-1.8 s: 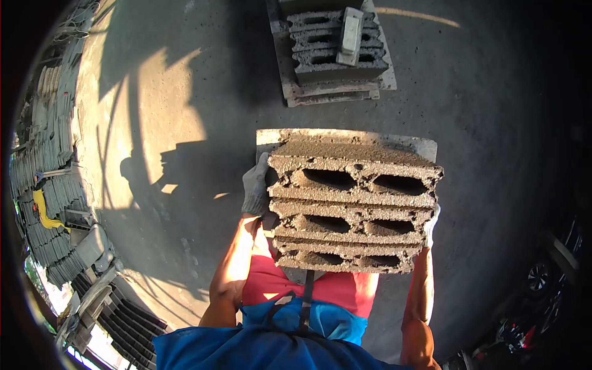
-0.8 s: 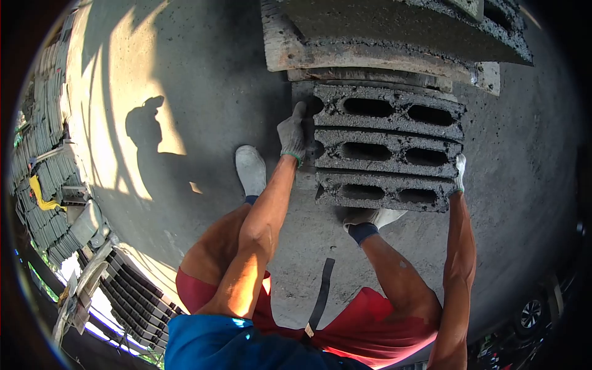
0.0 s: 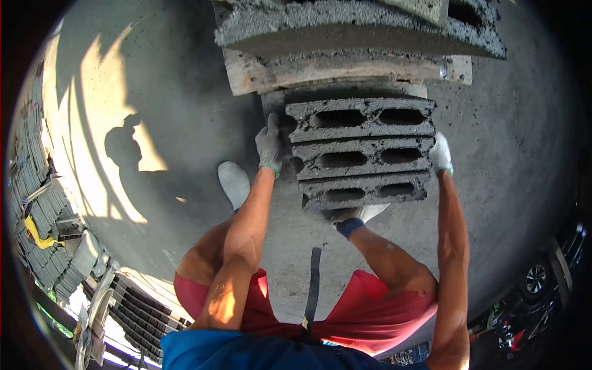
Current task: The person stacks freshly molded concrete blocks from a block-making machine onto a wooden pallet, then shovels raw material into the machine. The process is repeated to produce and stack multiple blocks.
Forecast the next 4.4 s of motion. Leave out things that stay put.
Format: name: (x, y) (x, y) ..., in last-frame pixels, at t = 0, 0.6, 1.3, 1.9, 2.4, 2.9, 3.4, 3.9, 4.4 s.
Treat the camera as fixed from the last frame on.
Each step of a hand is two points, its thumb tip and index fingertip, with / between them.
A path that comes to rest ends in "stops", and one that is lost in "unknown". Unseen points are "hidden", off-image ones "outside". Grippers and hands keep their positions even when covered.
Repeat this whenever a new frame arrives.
wooden hand float: (423, 9) (423, 9) (468, 134) (374, 155) hidden hidden hidden hidden hidden
left hand: (271, 114)/(281, 130) (222, 146)/(226, 161) (186, 288)/(186, 278) (213, 285)/(211, 273) (169, 320)/(169, 311) outside outside (194, 362)/(195, 362) (161, 347)/(161, 347)
right hand: (424, 135)/(425, 133) (482, 21)/(500, 24) (473, 183)/(495, 177) (362, 195)/(381, 193) unknown

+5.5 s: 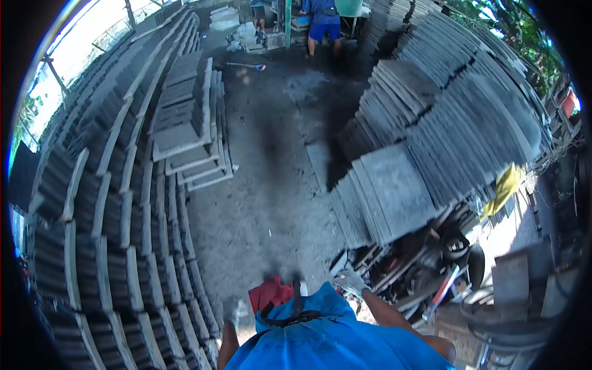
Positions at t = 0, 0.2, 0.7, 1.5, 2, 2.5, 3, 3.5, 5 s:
shovel with blue and orange grip: (242, 66) (242, 66) (242, 66) (242, 66) (242, 66) (242, 66) (240, 58) (265, 42) (249, 31)
left hand: (240, 296)/(242, 298) (233, 238)/(235, 242) (229, 89)/(230, 90) (246, 37)/(246, 38) (250, 39)/(250, 39) (249, 49)/(250, 50) (249, 50)/(249, 52) (275, 39)/(275, 40) (254, 12)/(254, 13)
right hand: (336, 279)/(339, 277) (315, 202)/(318, 205) (294, 129)/(296, 131) (285, 55)/(286, 58) (279, 30)/(280, 30) (263, 47)/(266, 47) (256, 47)/(257, 48) (288, 28)/(290, 29) (254, 11)/(255, 12)

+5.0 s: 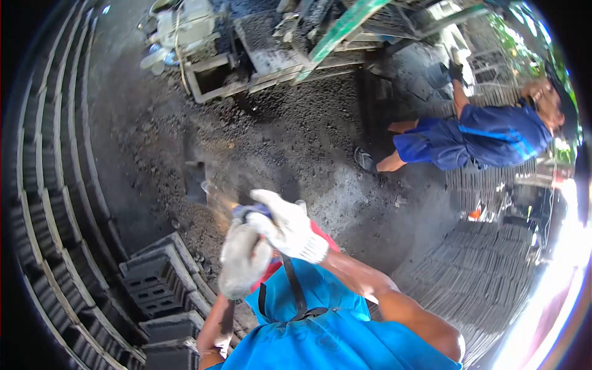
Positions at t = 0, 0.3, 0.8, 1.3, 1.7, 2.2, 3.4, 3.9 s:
shovel with blue and orange grip: (218, 197) (228, 176) (326, 128) (349, 100) (321, 106) (314, 105) (304, 140) (200, 139)
left hand: (264, 239)/(263, 230) (287, 187)/(284, 177) (381, 83)/(371, 80) (365, 80)/(360, 80) (361, 67)/(349, 66) (326, 82)/(323, 84) (294, 108)/(292, 109) (173, 103)/(158, 105)
right hand: (255, 221)/(260, 196) (282, 165)/(276, 156) (354, 111)/(356, 103) (362, 95)/(362, 92) (354, 88)/(352, 84) (334, 88)/(332, 86) (315, 126)/(312, 123) (305, 135)/(304, 127)

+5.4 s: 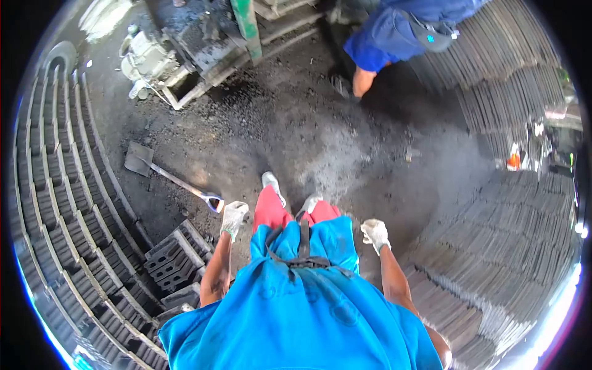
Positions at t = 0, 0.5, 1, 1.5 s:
left hand: (246, 205)/(249, 205) (240, 181)/(242, 179) (278, 175)/(280, 175) (285, 174)/(284, 176)
right hand: (362, 227)/(362, 224) (353, 234)/(351, 233) (381, 226)/(379, 224) (387, 112)/(386, 112)

